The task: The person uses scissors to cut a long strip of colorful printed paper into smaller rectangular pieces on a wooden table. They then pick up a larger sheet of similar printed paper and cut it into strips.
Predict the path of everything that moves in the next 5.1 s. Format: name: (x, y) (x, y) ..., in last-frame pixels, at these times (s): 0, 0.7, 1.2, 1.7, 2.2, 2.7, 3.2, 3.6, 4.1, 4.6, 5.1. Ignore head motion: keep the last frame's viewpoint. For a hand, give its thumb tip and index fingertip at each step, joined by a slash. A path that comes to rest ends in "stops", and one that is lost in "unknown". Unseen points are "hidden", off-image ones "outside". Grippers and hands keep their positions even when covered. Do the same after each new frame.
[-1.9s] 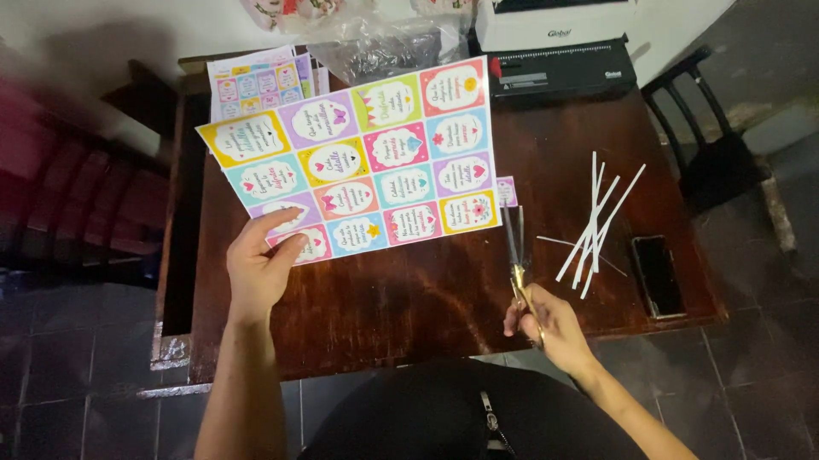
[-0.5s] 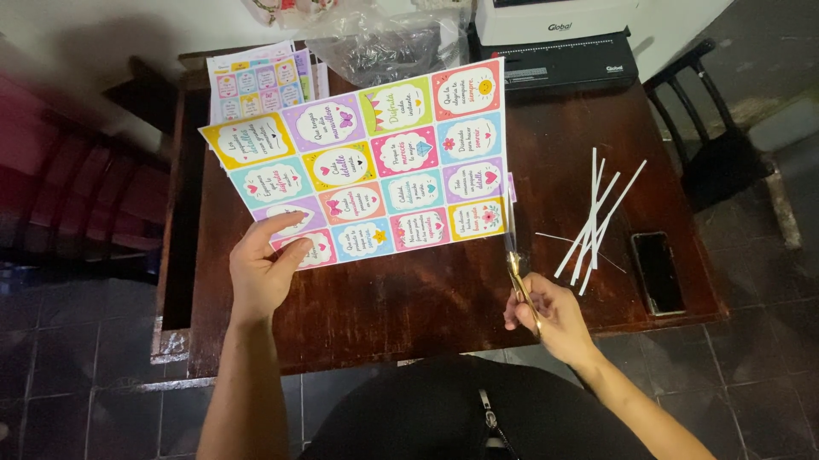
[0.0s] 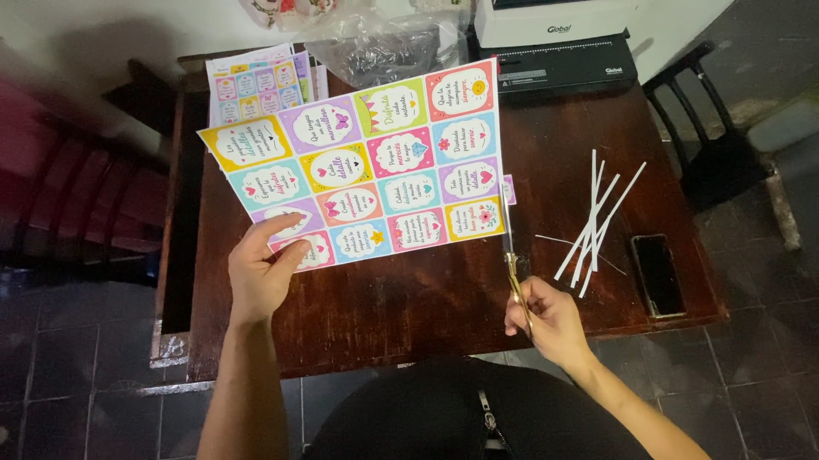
gold-handled scissors: (512, 266) (512, 266) (513, 251) (513, 249) (520, 237) (522, 232) (523, 232) (542, 235) (610, 247) (624, 212) (476, 174)
colorful printed card sheet: (367, 171) (372, 176) (387, 195) (389, 196) (397, 206) (399, 210) (400, 209) (419, 219) (490, 212) (441, 202) (405, 214)
left hand: (307, 245)/(300, 221) (307, 245)/(302, 220) (314, 254)/(313, 229) (317, 252)/(314, 227) (322, 258)/(321, 232) (325, 259)/(324, 234) (327, 260)/(327, 234) (344, 263)/(345, 238) (413, 237)/(418, 213) (361, 230)/(365, 203) (328, 215)/(333, 201)
right hand: (508, 309)/(513, 309) (507, 310)/(515, 312) (503, 294)/(506, 292) (502, 290)/(509, 294) (509, 281)/(509, 282) (509, 273)/(515, 280) (508, 273)/(517, 281) (524, 271)/(533, 282) (584, 280)/(591, 293) (582, 254)/(609, 234) (470, 212)/(486, 198)

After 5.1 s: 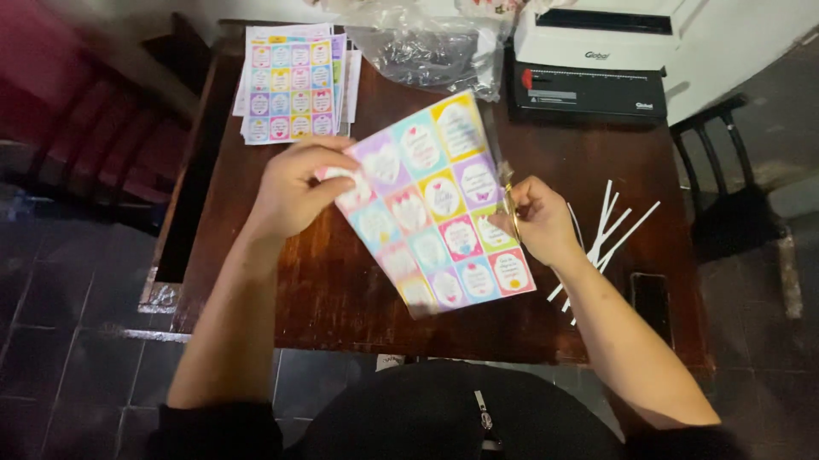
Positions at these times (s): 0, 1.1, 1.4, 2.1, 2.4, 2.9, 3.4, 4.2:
gold-handled scissors: (505, 183) (486, 277) (487, 276) (484, 280) (486, 278) (485, 274) (483, 271) (473, 273)
colorful printed card sheet: (430, 211) (423, 133) (428, 137) (427, 139) (429, 139) (425, 139) (424, 137) (428, 158)
left hand: (356, 198)/(363, 186) (397, 222)/(387, 182) (397, 225)/(390, 185) (396, 227)/(388, 188) (396, 225)/(388, 187) (395, 225)/(387, 187) (395, 225)/(386, 187) (382, 242)/(380, 203)
right hand: (493, 220)/(511, 208) (487, 329)/(485, 314) (490, 331)/(489, 318) (489, 335)/(487, 319) (489, 333)/(489, 319) (479, 322)/(487, 323) (475, 319)/(487, 321) (504, 315)/(482, 319)

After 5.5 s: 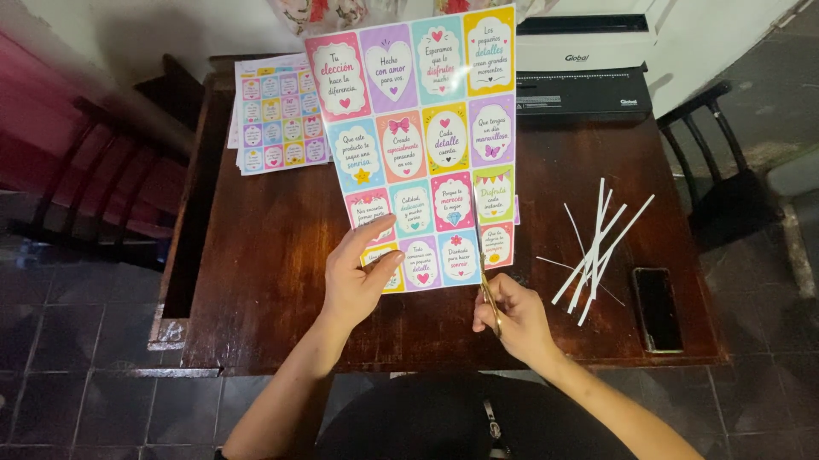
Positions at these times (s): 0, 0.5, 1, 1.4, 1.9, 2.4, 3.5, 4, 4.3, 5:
gold-handled scissors: (481, 262) (482, 261) (491, 241) (491, 242) (492, 240) (489, 242) (503, 229) (505, 229) (504, 229) (516, 222)
colorful printed card sheet: (426, 169) (426, 169) (446, 191) (446, 193) (446, 193) (444, 195) (461, 216) (462, 219) (461, 219) (468, 232)
left hand: (399, 254)/(392, 219) (400, 253)/(393, 218) (408, 270)/(404, 233) (411, 272)/(405, 235) (410, 274)/(405, 236) (408, 273)/(403, 236) (413, 292)/(414, 255) (415, 291)/(416, 255) (415, 291)/(416, 256) (419, 300)/(423, 265)
right hand: (477, 307)/(483, 307) (474, 306)/(486, 308) (488, 288)/(489, 286) (485, 290)/(496, 288) (476, 288)/(492, 288) (472, 288)/(488, 287) (490, 274)/(499, 272) (485, 270)/(501, 273) (484, 271)/(494, 267) (499, 258)/(510, 265)

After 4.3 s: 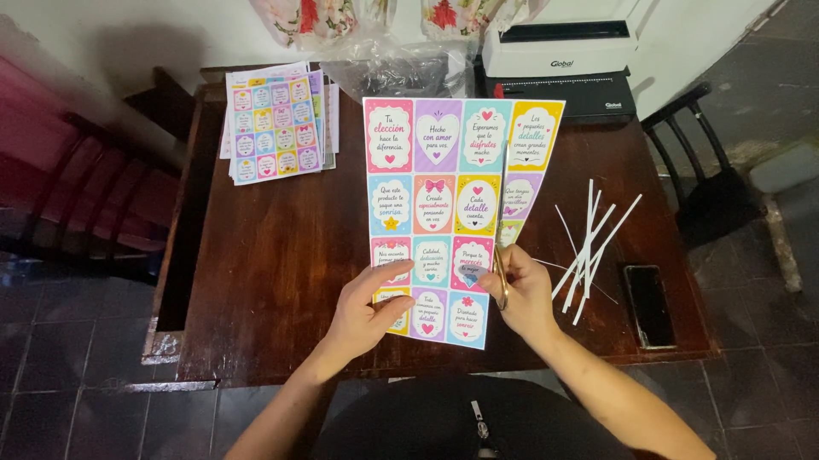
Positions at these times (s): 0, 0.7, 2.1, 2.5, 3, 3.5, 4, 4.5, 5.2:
gold-handled scissors: (498, 234) (509, 227) (465, 220) (455, 223) (470, 289) stops
colorful printed card sheet: (454, 226) (462, 239) (418, 244) (356, 215) (401, 136) (407, 142) (406, 144) stops
left hand: (410, 301)/(410, 265) (415, 310)/(418, 274) (406, 305)/(404, 272) (364, 273)/(351, 240) (410, 228)/(385, 176) (415, 237)/(393, 186) (414, 241)/(390, 190) stops
right hand: (479, 277)/(489, 272) (494, 263)/(504, 269) (453, 237)/(468, 251) (451, 256)/(465, 261) (477, 342)/(479, 334) (484, 346)/(478, 334) (483, 346)/(478, 335) (482, 347)/(483, 338) (472, 338)/(488, 337)

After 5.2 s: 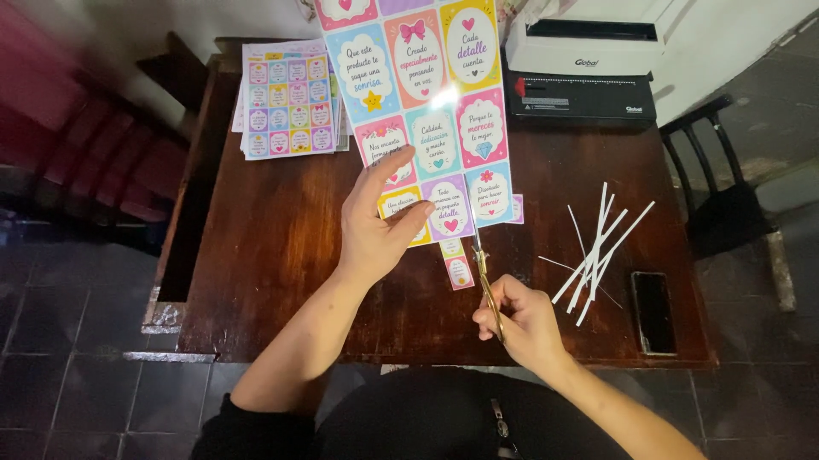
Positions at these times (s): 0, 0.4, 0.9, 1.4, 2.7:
gold-handled scissors: (481, 262) (477, 256) (480, 251) (479, 247) (475, 244)
colorful printed card sheet: (427, 109) (435, 118) (444, 127) (442, 125) (441, 182)
left hand: (430, 206)/(409, 152) (435, 221)/(417, 167) (440, 230)/(427, 176) (439, 228)/(425, 175) (425, 230)/(428, 185)
right hand: (475, 311)/(491, 312) (476, 306)/(485, 305) (472, 296)/(483, 297) (466, 294)/(481, 296) (484, 293)/(480, 288)

